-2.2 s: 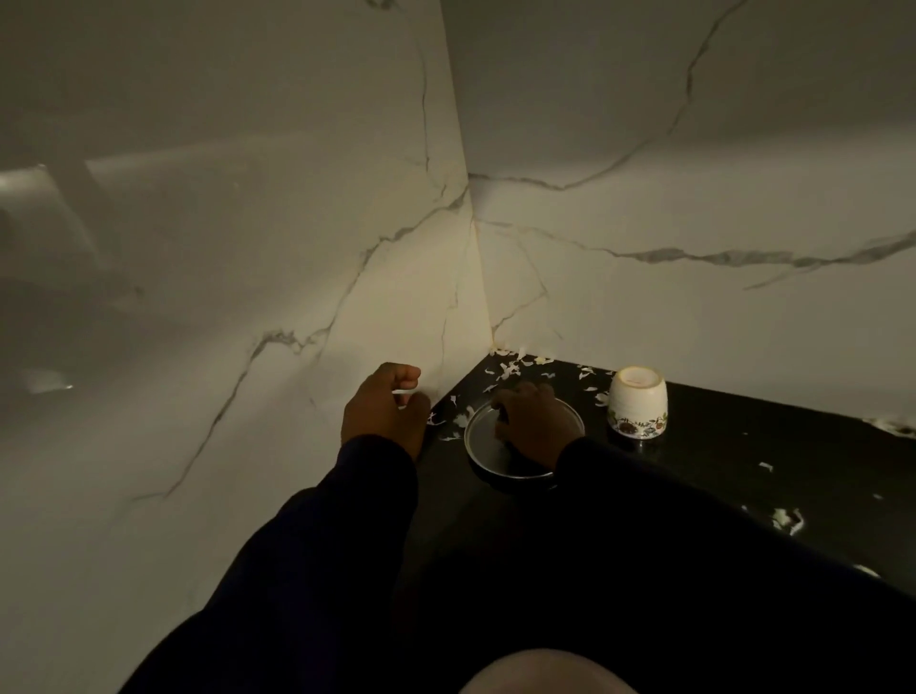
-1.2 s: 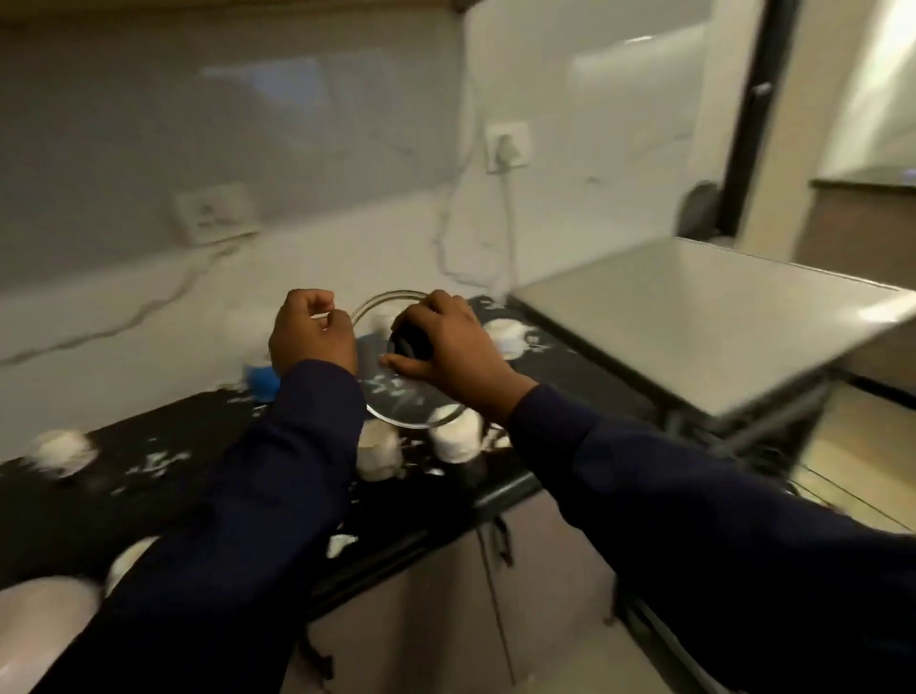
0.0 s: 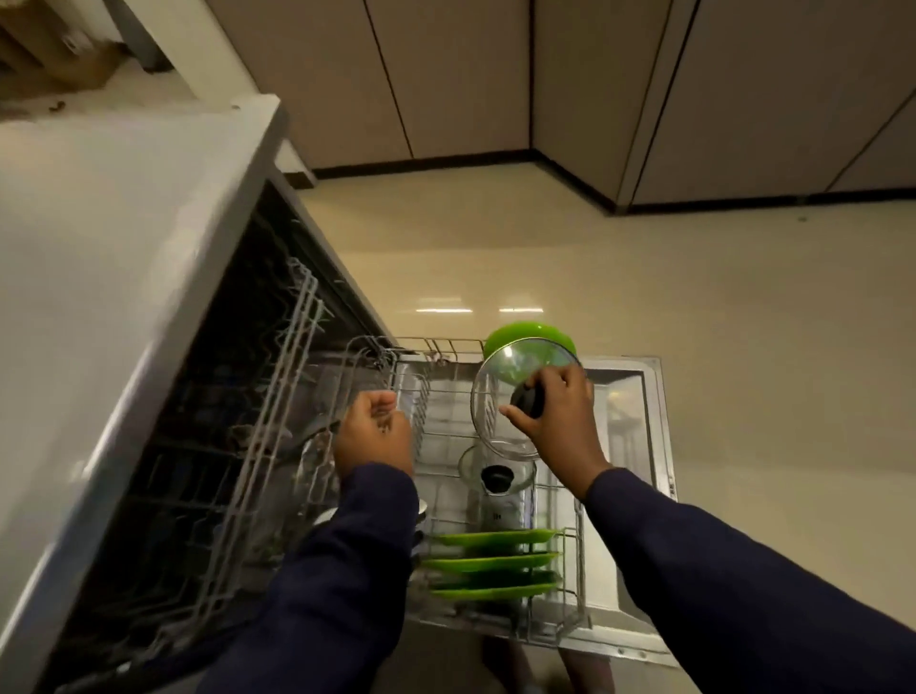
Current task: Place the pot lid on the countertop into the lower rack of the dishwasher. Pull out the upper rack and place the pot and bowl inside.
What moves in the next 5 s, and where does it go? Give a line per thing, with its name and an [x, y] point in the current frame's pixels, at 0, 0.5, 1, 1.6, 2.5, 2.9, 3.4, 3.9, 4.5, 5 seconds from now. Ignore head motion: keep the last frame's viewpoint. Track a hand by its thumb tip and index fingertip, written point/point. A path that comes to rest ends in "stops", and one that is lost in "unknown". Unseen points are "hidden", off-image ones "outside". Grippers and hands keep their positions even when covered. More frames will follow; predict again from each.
glass pot lid with black knob: [528, 398] [529, 387] [514, 397] [509, 399] [505, 417] stops
upper wire dishwasher rack: [215, 458] [215, 458] [215, 458] [215, 458] [215, 458] [215, 458] [215, 458] [215, 458] [269, 446] [362, 447]
left hand: [390, 412]/[394, 398] [429, 439]/[434, 429] [421, 456]/[426, 447] [431, 447]/[436, 439] [437, 443]/[442, 436] [437, 445]/[442, 439] [405, 431]/[409, 419] [258, 458]/[252, 440] [226, 492]/[203, 468] [318, 442]/[301, 415]
right hand: [502, 408]/[530, 390] [508, 390]/[532, 382] [495, 395]/[512, 393] [496, 393]/[510, 394] [490, 412]/[502, 413] [498, 417]/[501, 424] [460, 390]/[462, 395] [287, 452]/[245, 419] [301, 465]/[284, 445] [495, 470]/[483, 468]

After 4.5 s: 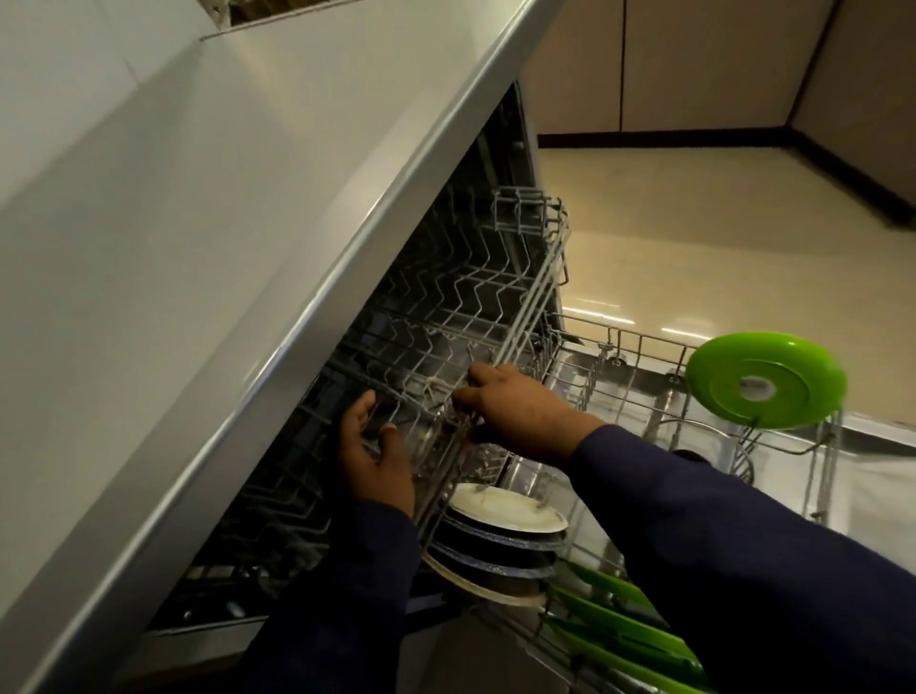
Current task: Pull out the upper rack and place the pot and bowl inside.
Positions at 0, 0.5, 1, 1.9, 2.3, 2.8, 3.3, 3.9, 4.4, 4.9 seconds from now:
upper wire dishwasher rack: [422, 393] [539, 428] [633, 471] [755, 604] stops
left hand: [385, 427]/[369, 392] [510, 403]/[493, 363] [599, 443]/[576, 396] [718, 537]/[634, 423] [318, 678]/[195, 400] unknown
right hand: [466, 425]/[452, 395] [748, 526]/[725, 517] outside outside/[907, 595] [700, 642]/[659, 487] unknown

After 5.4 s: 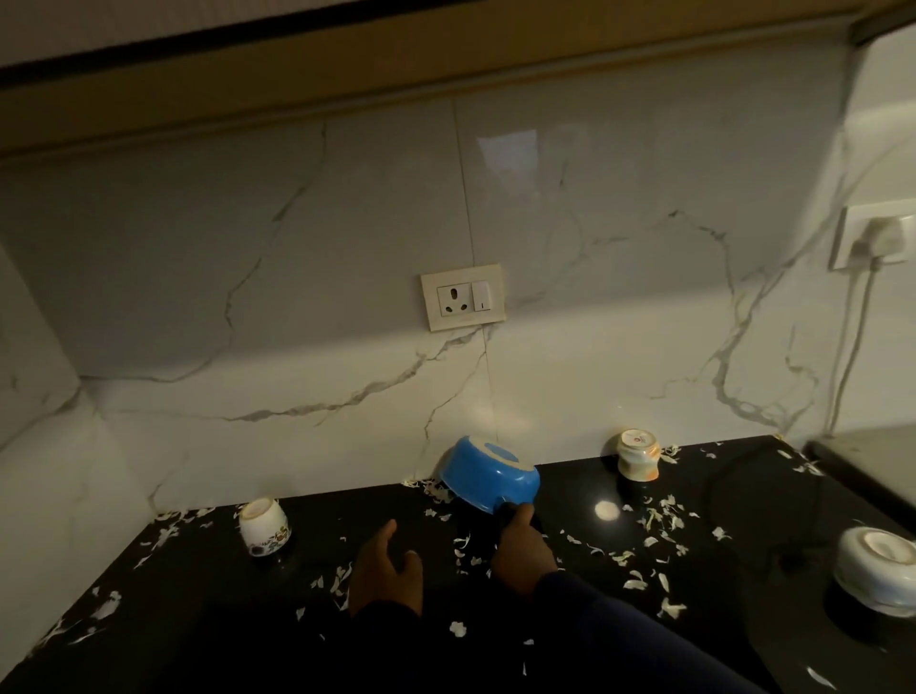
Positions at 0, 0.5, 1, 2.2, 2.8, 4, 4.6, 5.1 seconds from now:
blue saucepan with black handle: [490, 475] [512, 469] [738, 483] hidden outside outside stops
left hand: [410, 548]/[385, 516] [484, 548]/[451, 503] [755, 625]/[702, 564] unknown
right hand: [502, 549]/[515, 505] [581, 567]/[580, 524] outside unknown

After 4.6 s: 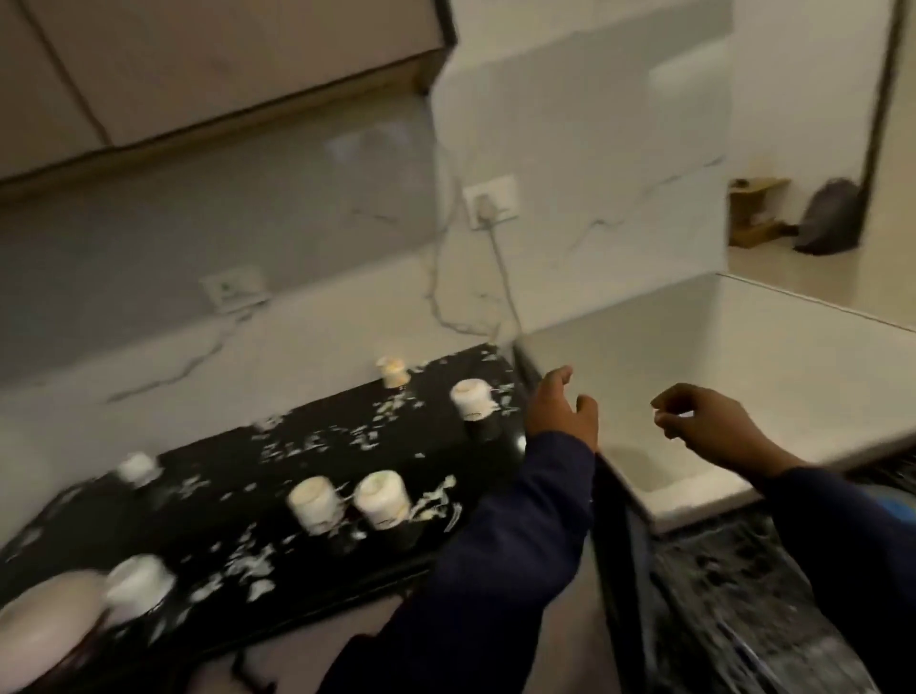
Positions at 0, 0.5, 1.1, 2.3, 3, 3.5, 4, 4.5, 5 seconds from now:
pale pink bowl: [47, 627] [47, 627] [47, 627] [8, 638] [172, 503] [468, 486] [878, 533] outside outside
left hand: [584, 400]/[571, 372] [131, 507]/[119, 483] outside outside [70, 513]/[87, 508] [390, 429]/[397, 427] [742, 429]/[737, 435] [914, 518]/outside [892, 558]/[903, 569]
right hand: [660, 420]/[654, 415] [284, 473]/[276, 468] [40, 614]/[59, 580] outside/[64, 564] [170, 445]/[192, 458] [487, 429]/[491, 447] outside outside outside

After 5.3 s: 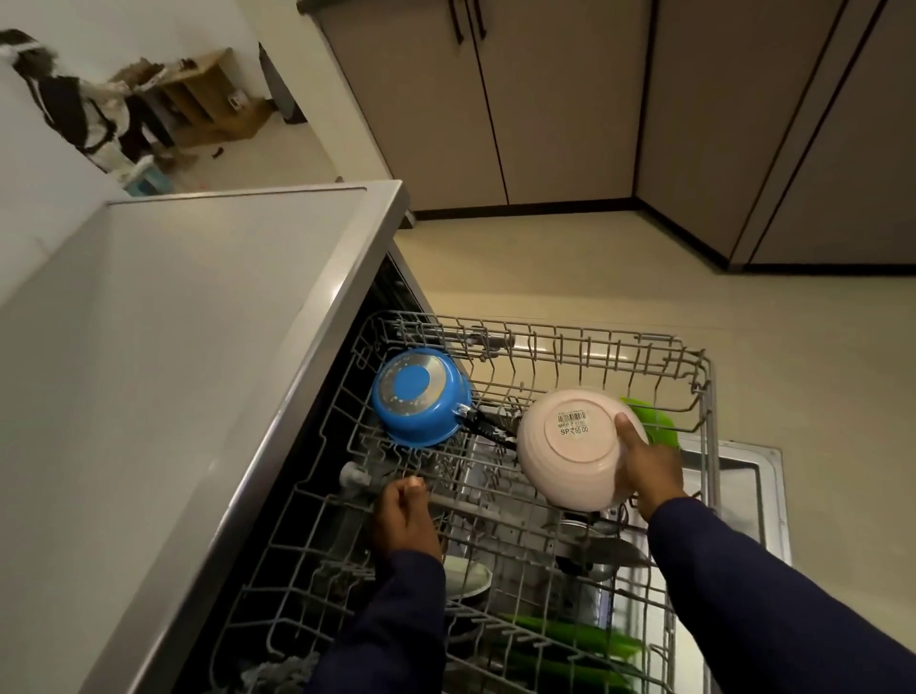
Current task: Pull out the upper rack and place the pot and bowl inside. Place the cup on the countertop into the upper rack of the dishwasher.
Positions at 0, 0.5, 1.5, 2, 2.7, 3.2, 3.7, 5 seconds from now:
white ceramic cup: hidden hidden hidden hidden hidden outside [393, 546] hidden
left hand: [409, 480]/[422, 485] [340, 500]/[356, 505] unknown
right hand: [618, 412]/[637, 434] [562, 463]/[572, 449] unknown

